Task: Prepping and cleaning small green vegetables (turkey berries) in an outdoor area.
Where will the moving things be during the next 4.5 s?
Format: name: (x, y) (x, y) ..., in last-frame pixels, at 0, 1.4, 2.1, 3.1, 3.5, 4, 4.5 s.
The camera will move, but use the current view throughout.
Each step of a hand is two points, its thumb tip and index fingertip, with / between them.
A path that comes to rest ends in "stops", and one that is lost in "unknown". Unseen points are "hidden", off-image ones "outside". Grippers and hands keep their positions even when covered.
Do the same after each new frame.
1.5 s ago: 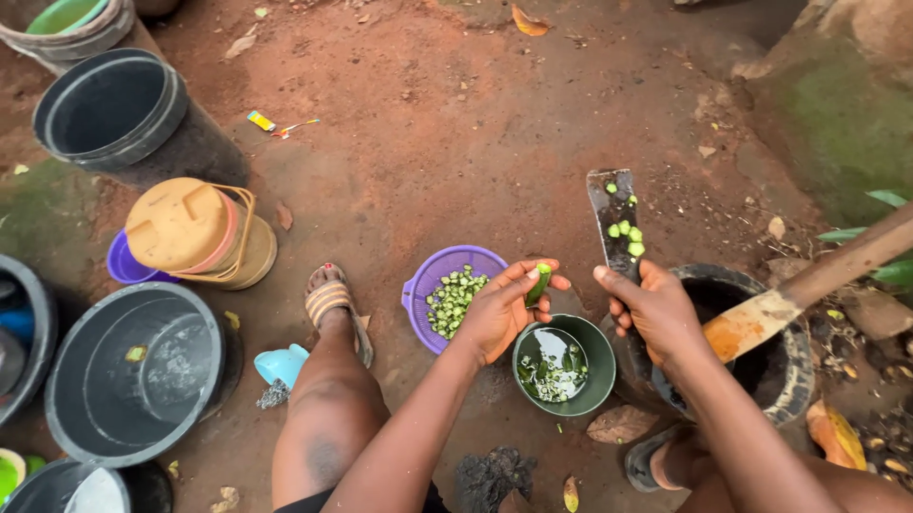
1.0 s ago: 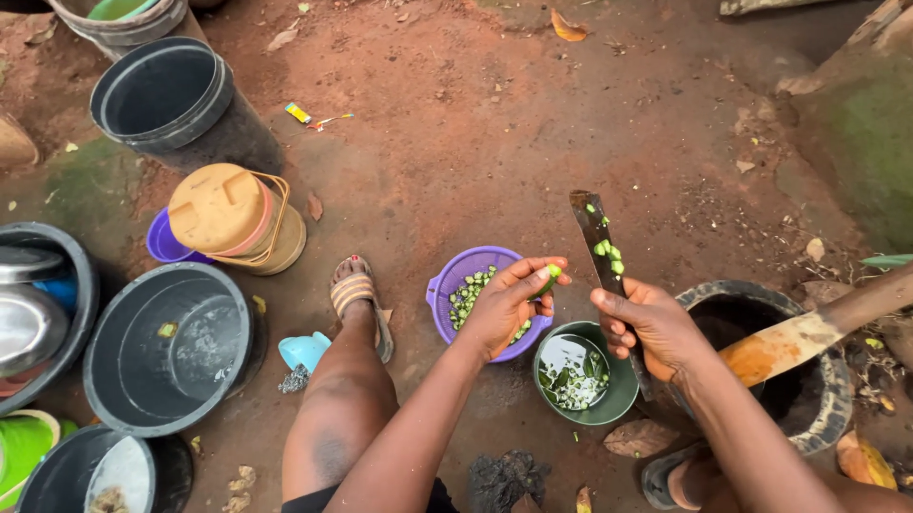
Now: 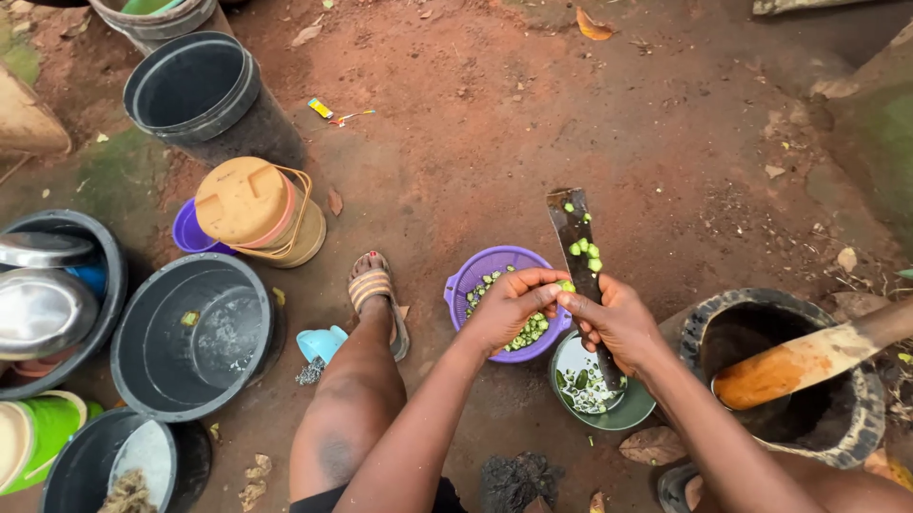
broad-bladed knife: (586, 278) (543, 277) (546, 269) (535, 278) (539, 271) (531, 279) (536, 281)
green okra pod: (562, 289) (531, 280) (529, 272) (521, 280) stops
left hand: (553, 289)/(567, 279) (522, 281)/(531, 273) (519, 274)/(527, 266) (509, 278)/(514, 269) (510, 278)/(519, 269) (505, 278)/(510, 265) (509, 283)/(516, 273)
right hand: (564, 296)/(568, 296) (532, 289)/(530, 302) (531, 277)/(532, 291) (523, 287)/(527, 299) (517, 287)/(525, 292) (519, 286)/(524, 306) (518, 288)/(526, 306)

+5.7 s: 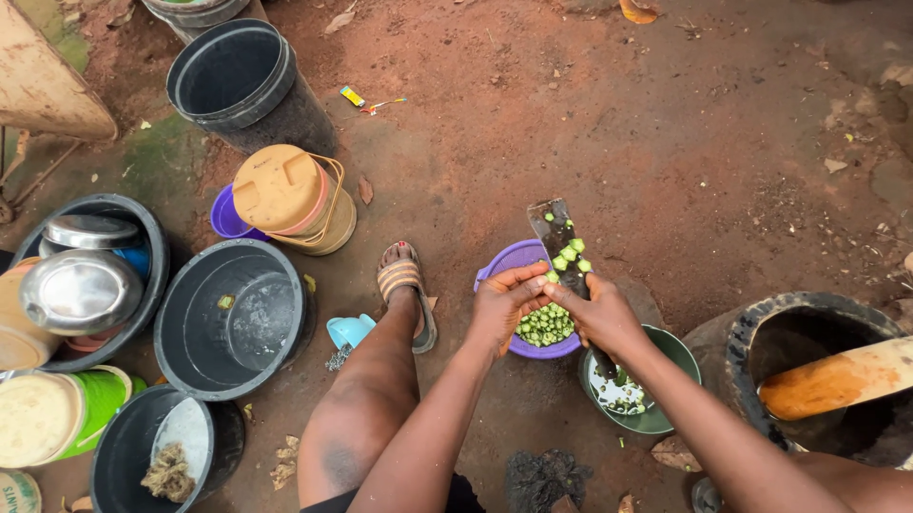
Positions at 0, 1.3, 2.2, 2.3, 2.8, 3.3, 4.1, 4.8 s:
broad-bladed knife: (572, 275) (574, 274) (570, 277) (567, 281) (568, 277) (568, 285) (574, 281) (554, 285)
left hand: (539, 280)/(542, 268) (537, 278)/(540, 266) (541, 278)/(543, 264) (540, 278)/(541, 266) (539, 279)/(539, 266) (534, 276)/(533, 263) (515, 270)/(515, 262) (652, 365)/(656, 350)
right hand: (551, 286)/(569, 302) (554, 286)/(565, 304) (555, 285)/(561, 301) (553, 286)/(561, 308) (554, 285)/(559, 301) (552, 282)/(564, 315) (559, 291)/(575, 303) (561, 307)/(581, 294)

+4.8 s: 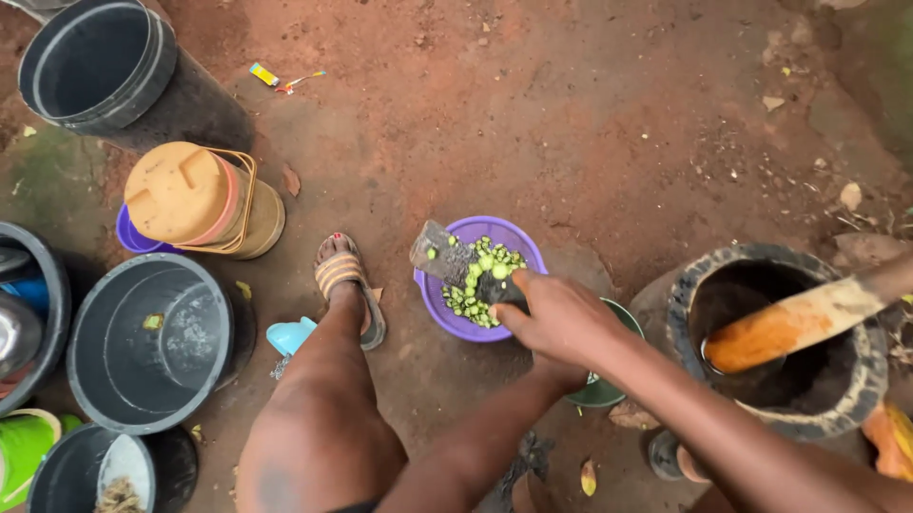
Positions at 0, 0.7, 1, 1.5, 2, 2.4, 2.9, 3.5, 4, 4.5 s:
broad-bladed knife: (488, 282) (467, 294) (479, 275) (549, 261) (531, 270) (524, 264) (516, 270) (516, 262) (558, 246) (545, 263)
green okra pod: hidden hidden hidden (514, 313) (496, 287) (490, 287) (493, 279) (481, 274) (498, 278) (516, 281)
left hand: (609, 338)/(611, 322) (569, 238)/(593, 224) (500, 303)/(532, 292) (517, 314)/(524, 303) (486, 293)/(497, 273) (487, 290)/(500, 274) (491, 279)/(494, 266) (467, 272)/(482, 264) (565, 306)/(573, 302) (504, 286)/(516, 268)
right hand: (496, 308)/(520, 286) (481, 324)/(506, 304) (494, 312)/(523, 296) (546, 304)/(568, 303) (504, 313)/(523, 298) (499, 303)/(512, 291) (498, 287)/(507, 300) (501, 285)/(527, 291) (538, 270)/(571, 281) (514, 295)/(536, 290)

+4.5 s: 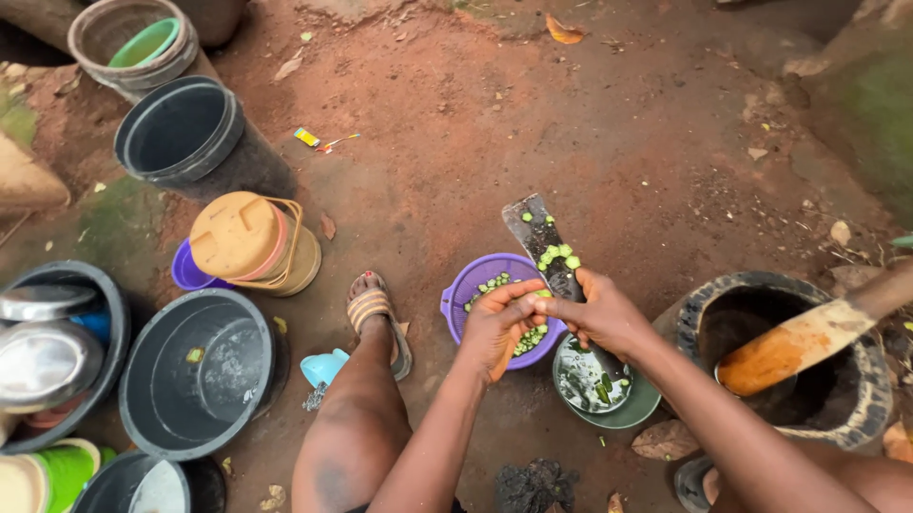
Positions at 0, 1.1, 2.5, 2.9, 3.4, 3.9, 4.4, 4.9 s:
broad-bladed knife: (564, 276) (532, 281) (530, 286) (527, 286) (525, 291) (531, 285) stops
green okra pod: (539, 295) (520, 289) (515, 291) (511, 287) (508, 291) (513, 291) (514, 289) hidden
left hand: (529, 298)/(538, 285) (508, 292)/(513, 281) (504, 294)/(507, 282) (501, 292)/(502, 280) (501, 292)/(499, 280) (504, 293)/(503, 280) (505, 293)/(502, 279) (487, 308)/(479, 298)
right hand: (539, 301)/(556, 302) (516, 297)/(524, 303) (513, 300)/(521, 307) (513, 298)/(520, 315) (513, 297)/(519, 316) (511, 298)/(523, 310) (515, 296)/(523, 309) (528, 305)/(547, 290)

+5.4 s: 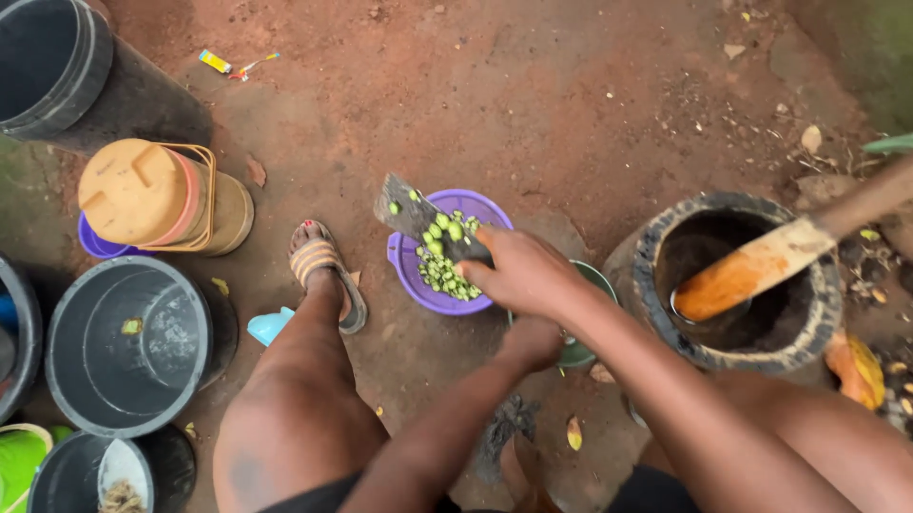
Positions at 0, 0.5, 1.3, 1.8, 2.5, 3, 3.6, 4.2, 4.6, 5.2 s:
broad-bladed knife: (458, 239) (444, 249) (495, 197) (501, 197) (488, 201) (488, 210) (493, 205) (479, 216) stops
green okra pod: hidden hidden (498, 245) (451, 210) (476, 225) (438, 211) (465, 219) stops
left hand: (557, 340)/(561, 330) (641, 253)/(647, 244) (494, 259)/(508, 246) (442, 221)/(455, 202) (467, 235)/(480, 219) (439, 216)/(444, 203) (452, 224)/(468, 211) (451, 229)/(465, 221) (446, 227)/(449, 214) (450, 230)/(459, 221)
right hand: (462, 270)/(481, 247) (456, 280)/(477, 266) (497, 237)/(518, 235) (470, 238)/(487, 232) (465, 237)/(481, 235) (462, 238)/(480, 238) (468, 231)/(485, 231) (463, 236)/(470, 245) (461, 231)/(472, 252) (464, 237)/(471, 252)

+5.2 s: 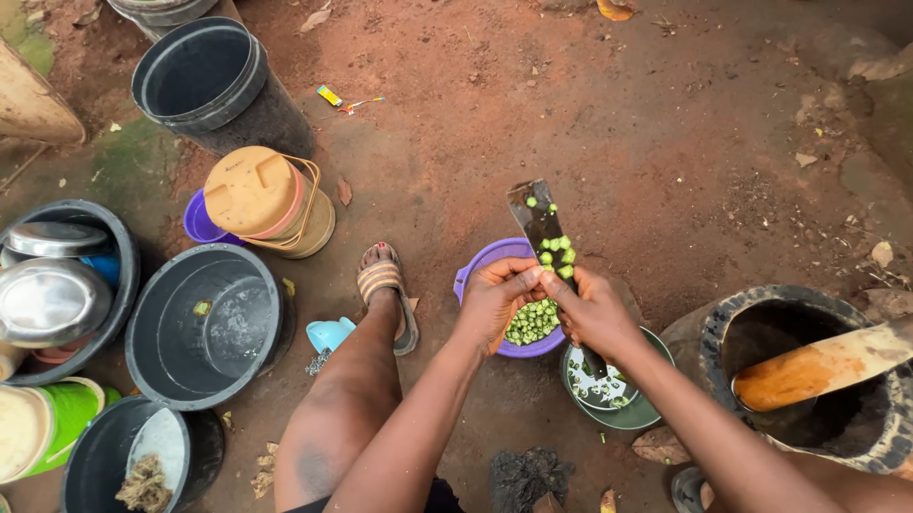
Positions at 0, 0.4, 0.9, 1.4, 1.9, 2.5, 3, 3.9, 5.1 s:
left hand: (532, 271)/(539, 265) (530, 272)/(540, 262) (523, 266)/(531, 253) (521, 266)/(525, 255) (529, 274)/(535, 267) (532, 274)/(537, 263) (534, 273)/(536, 259) (527, 269)/(529, 253) (564, 318)/(575, 331)

